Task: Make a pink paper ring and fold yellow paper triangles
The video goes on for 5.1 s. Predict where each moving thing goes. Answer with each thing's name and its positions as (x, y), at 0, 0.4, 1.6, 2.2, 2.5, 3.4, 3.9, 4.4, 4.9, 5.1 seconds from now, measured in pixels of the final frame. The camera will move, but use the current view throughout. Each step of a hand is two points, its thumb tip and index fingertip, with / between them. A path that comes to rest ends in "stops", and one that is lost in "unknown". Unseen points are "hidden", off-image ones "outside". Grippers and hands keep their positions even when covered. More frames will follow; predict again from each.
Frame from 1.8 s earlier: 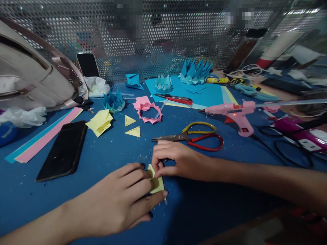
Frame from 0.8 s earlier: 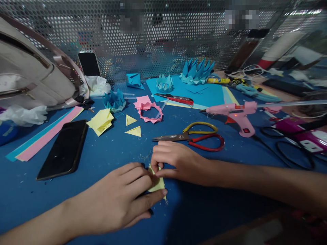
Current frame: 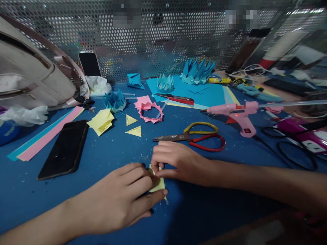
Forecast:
left hand: (153, 211)/(167, 191) (152, 212)/(167, 192) (155, 218)/(167, 190) (155, 204)/(167, 189) (156, 197)/(165, 190) (155, 205)/(165, 190) (161, 202)/(169, 193) (154, 199)/(162, 186) (157, 183)/(159, 186) (165, 186)/(157, 185)
right hand: (152, 176)/(157, 173) (152, 176)/(156, 172) (149, 178)/(158, 172) (155, 174)/(159, 171) (157, 168)/(161, 169) (170, 192)/(166, 183) (173, 196)/(167, 187) (172, 188)/(165, 176) (178, 210)/(166, 193) (178, 212)/(170, 193)

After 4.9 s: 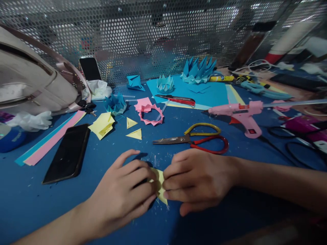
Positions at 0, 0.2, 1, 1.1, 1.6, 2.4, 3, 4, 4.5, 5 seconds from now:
yellow folded paper piece: (160, 186) (161, 186) (163, 185) (164, 185) (162, 185) (161, 182) (160, 180) (159, 180) (159, 178) (160, 181)
left hand: (157, 188)/(159, 191) (165, 191)/(157, 190) (160, 187)/(160, 191) (163, 188)/(162, 190) (169, 181)/(159, 181) (165, 178)/(158, 174) (144, 203)/(161, 194) (144, 207)/(160, 193) unknown
right hand: (178, 217)/(166, 199) (178, 219)/(170, 199) (182, 224)/(170, 198) (182, 224)/(169, 199) (179, 216)/(167, 198) (179, 216)/(165, 199) (177, 204)/(170, 187) (174, 194)/(171, 182) (172, 193)/(169, 182) (157, 172)/(160, 171)

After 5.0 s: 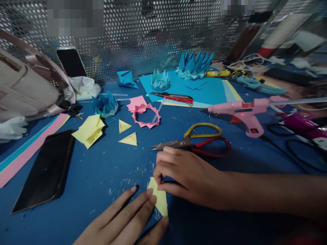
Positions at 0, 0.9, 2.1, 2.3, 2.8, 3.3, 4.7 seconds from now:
right hand: (156, 186)/(159, 183) (154, 185)/(159, 182) (178, 242)/(163, 208) outside/(168, 211) (177, 240)/(166, 212) (160, 192)/(160, 188) (155, 215)/(148, 197)

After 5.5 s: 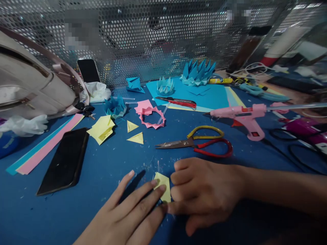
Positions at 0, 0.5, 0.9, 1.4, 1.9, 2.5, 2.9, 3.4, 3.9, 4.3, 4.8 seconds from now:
left hand: (152, 231)/(167, 204) outside/(168, 203) outside/(167, 202) outside/(165, 203) outside/(166, 203) outside/(166, 202) outside/(165, 198) outside/(166, 200) outside/(167, 199) outside/(167, 199) outside/(165, 199)
right hand: (180, 234)/(171, 210) (183, 203)/(174, 193) (165, 179)/(159, 172) (163, 181)/(155, 174) (161, 181)/(154, 174) (161, 180)/(154, 174) (160, 180)/(153, 173) (161, 181)/(155, 173) (162, 180)/(155, 175) (158, 176)/(154, 172) (159, 178)/(154, 173)

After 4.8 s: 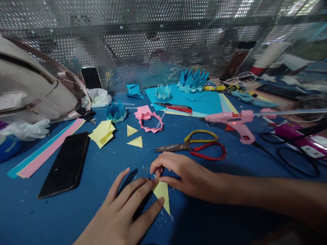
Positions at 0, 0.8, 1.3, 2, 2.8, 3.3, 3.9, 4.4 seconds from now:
left hand: outside/(163, 199) (154, 225)/(165, 198) (159, 243)/(167, 197) (157, 224)/(165, 198) (158, 241)/(164, 201) (156, 232)/(164, 201) (157, 238)/(161, 203) (155, 236)/(161, 204)
right hand: (158, 179)/(153, 175) (167, 185)/(159, 172) (166, 186)/(160, 178) (166, 183)/(161, 184) (171, 186)/(163, 191) (168, 184)/(159, 184) (163, 188)/(160, 190) (170, 189)/(159, 184)

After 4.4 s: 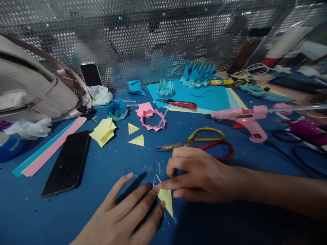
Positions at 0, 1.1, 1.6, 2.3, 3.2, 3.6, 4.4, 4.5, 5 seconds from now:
yellow folded paper piece: (166, 198) (165, 196) (166, 197) (167, 198) (169, 200) (171, 194) (172, 185) stops
left hand: (157, 242)/(164, 206) (155, 224)/(164, 204) (153, 226)/(164, 210) (152, 234)/(164, 207) (168, 195)/(166, 192) (164, 178)/(167, 181) (164, 177)/(166, 177) (167, 182)/(167, 177) (169, 189)/(170, 190)
right hand: (174, 193)/(162, 186) (169, 189)/(166, 182) (169, 182)/(171, 185) (171, 191)/(177, 193) (175, 190)/(178, 181) (170, 203)/(176, 181) (172, 188)/(164, 171) (172, 186)/(164, 174) (172, 188)/(173, 178)

